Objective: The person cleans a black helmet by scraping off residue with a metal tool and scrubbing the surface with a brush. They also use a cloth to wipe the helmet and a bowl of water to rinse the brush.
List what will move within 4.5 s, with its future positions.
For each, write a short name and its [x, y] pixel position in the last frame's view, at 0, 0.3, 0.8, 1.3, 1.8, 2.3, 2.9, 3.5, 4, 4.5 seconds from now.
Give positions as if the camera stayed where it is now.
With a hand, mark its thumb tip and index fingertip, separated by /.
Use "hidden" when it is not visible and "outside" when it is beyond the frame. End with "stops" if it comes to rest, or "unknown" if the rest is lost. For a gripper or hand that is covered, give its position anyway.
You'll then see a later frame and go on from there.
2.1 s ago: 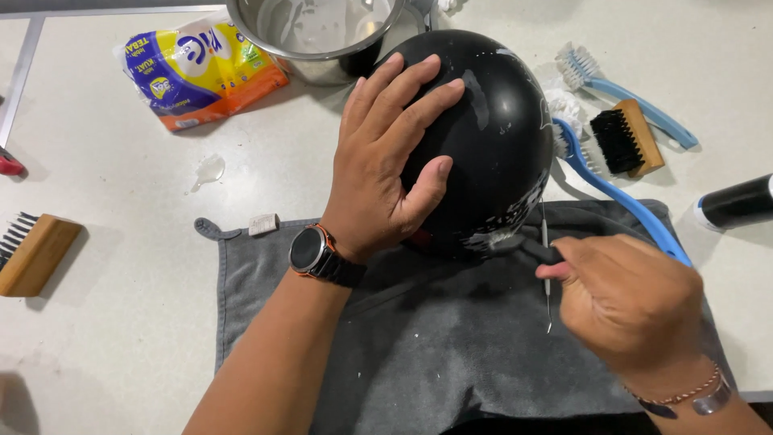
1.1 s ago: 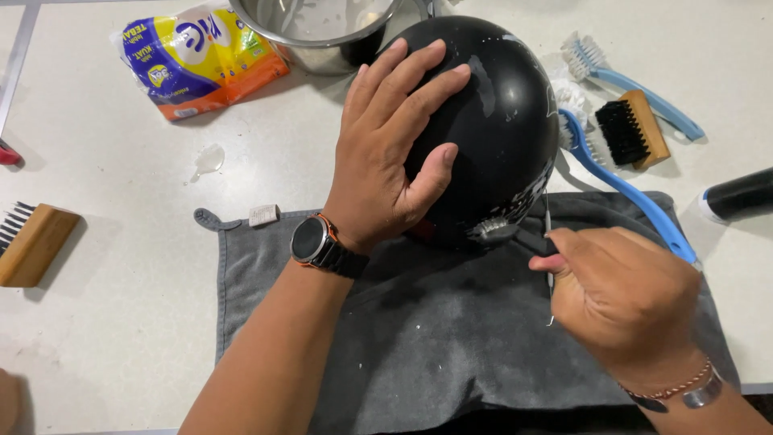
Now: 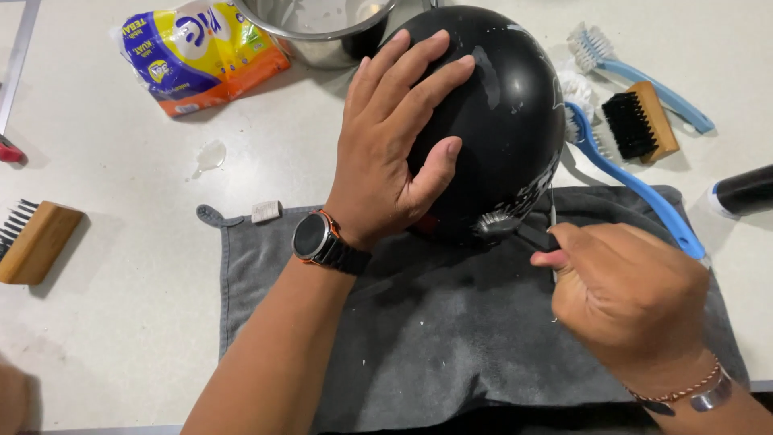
small black wire brush: [537, 238] [536, 238] [536, 245] [534, 253] [533, 248] [567, 227] [542, 237] [545, 237] [533, 243] [536, 246]
right hand: [600, 250]/[555, 255] [596, 251]/[554, 258] [599, 259]/[555, 261] [596, 260]/[547, 259] [598, 253]/[551, 256] [611, 232]/[580, 232] [612, 245]/[564, 248] [614, 244]/[572, 252] [593, 239]/[563, 266] [599, 248]/[557, 253]

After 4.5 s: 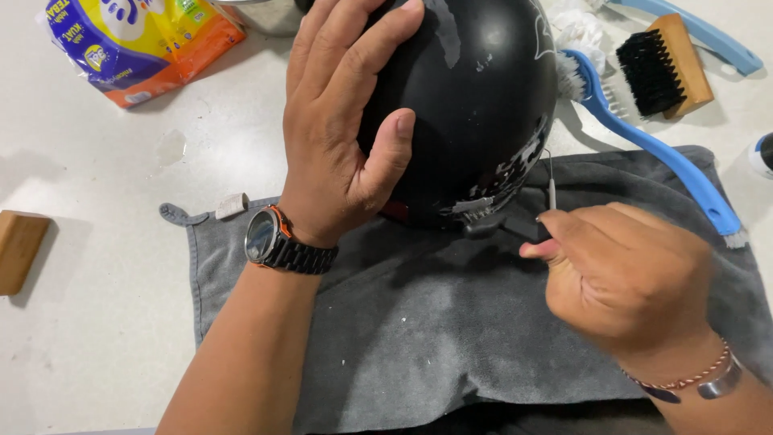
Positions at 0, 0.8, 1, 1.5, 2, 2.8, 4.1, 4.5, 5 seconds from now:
small black wire brush: [527, 230] [537, 224] [537, 230] [543, 221] [534, 222] [521, 232] [530, 234] [540, 229] [537, 222]
right hand: [602, 230]/[551, 238] [586, 211]/[554, 231] [594, 223]/[548, 240] [613, 216]/[566, 219] [607, 211]/[557, 220] [569, 231]/[539, 238] [586, 238]/[541, 235] [603, 236]/[554, 235] [609, 209]/[566, 223]

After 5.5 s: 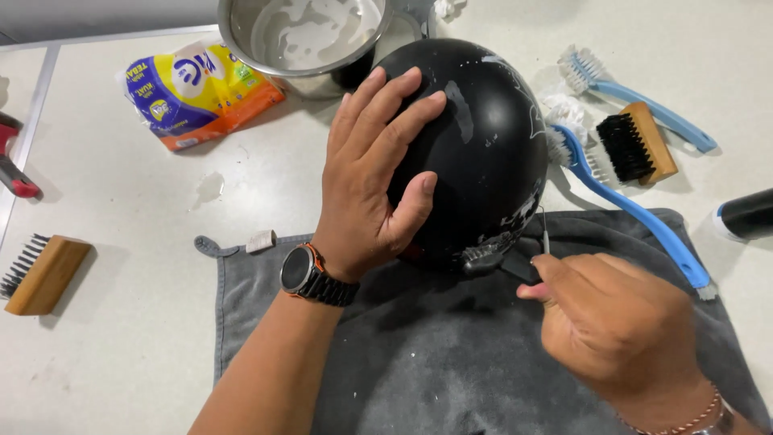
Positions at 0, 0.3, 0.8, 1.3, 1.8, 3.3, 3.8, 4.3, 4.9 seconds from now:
small black wire brush: [519, 268] [523, 267] [509, 273] [518, 266] [527, 265] [534, 272] [549, 263] [538, 263] [539, 261]
right hand: [592, 283]/[542, 265] [585, 280]/[539, 273] [577, 280]/[532, 274] [578, 276]/[538, 273] [598, 302]/[547, 273] [593, 282]/[549, 273] [605, 269]/[562, 270] [590, 258]/[559, 269] [598, 276]/[549, 267]

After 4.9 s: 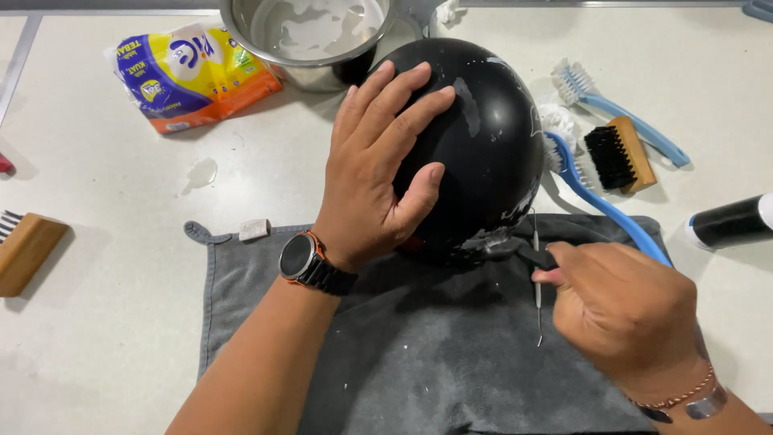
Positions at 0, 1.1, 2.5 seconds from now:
small black wire brush: [536, 256] [515, 253] [503, 280]
right hand: [591, 272]/[546, 261] [558, 266]/[527, 261] [500, 290]/[509, 276]

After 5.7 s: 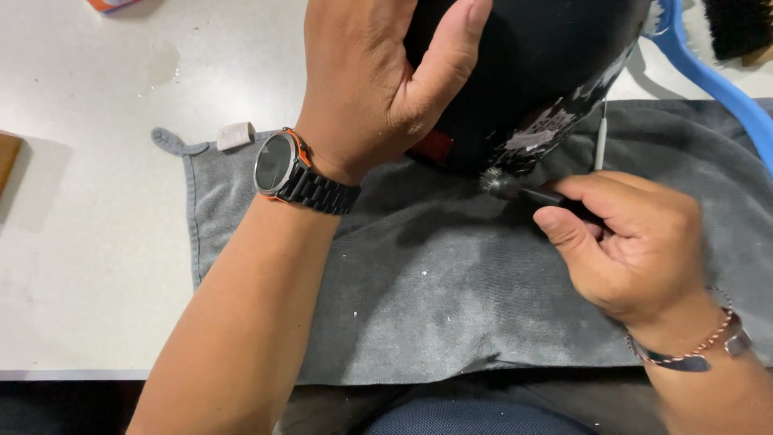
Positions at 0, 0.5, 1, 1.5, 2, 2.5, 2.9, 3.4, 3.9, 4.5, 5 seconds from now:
small black wire brush: [546, 199] [536, 192] [632, 141] [593, 160] [579, 169] [588, 174] [594, 177] [596, 175] [605, 175] [607, 158] [619, 156]
right hand: [538, 208]/[558, 217] [538, 204]/[555, 215] [627, 165]/[649, 135] [679, 167]/[613, 169] [662, 174]/[604, 177] [627, 176]/[622, 207] [601, 176]/[611, 188] [597, 174]/[614, 188] [626, 167]/[627, 178] [702, 179]/[627, 164] [708, 194]/[629, 164]

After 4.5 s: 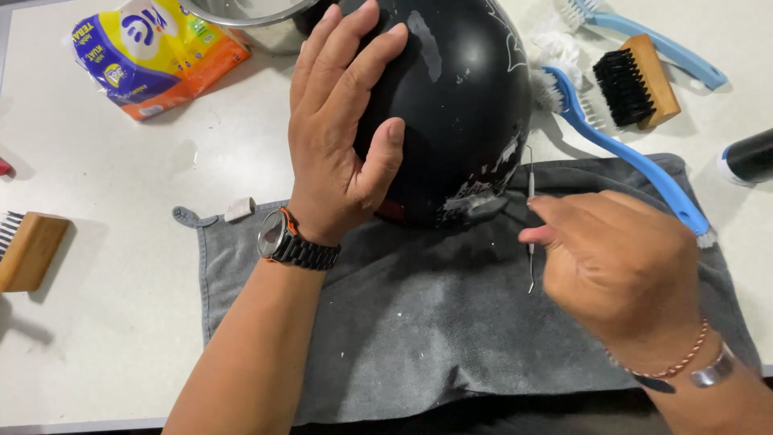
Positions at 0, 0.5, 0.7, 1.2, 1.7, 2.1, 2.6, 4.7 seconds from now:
small black wire brush: [523, 214] [529, 213] [505, 219] [504, 216] [509, 219] [504, 224] [498, 233] [471, 235]
left hand: [395, 121]/[396, 39] [395, 121]/[397, 40] [395, 118]/[396, 35] [395, 119]/[396, 36] [396, 118]/[399, 47] [399, 118]/[396, 50] [399, 119]/[390, 104] [393, 118]/[384, 104]
right hand: [592, 226]/[536, 218] [595, 238]/[537, 218] [575, 247]/[514, 221] [578, 240]/[517, 222] [579, 237]/[520, 225] [566, 237]/[517, 242] [557, 244]/[516, 251] [533, 241]/[518, 274]

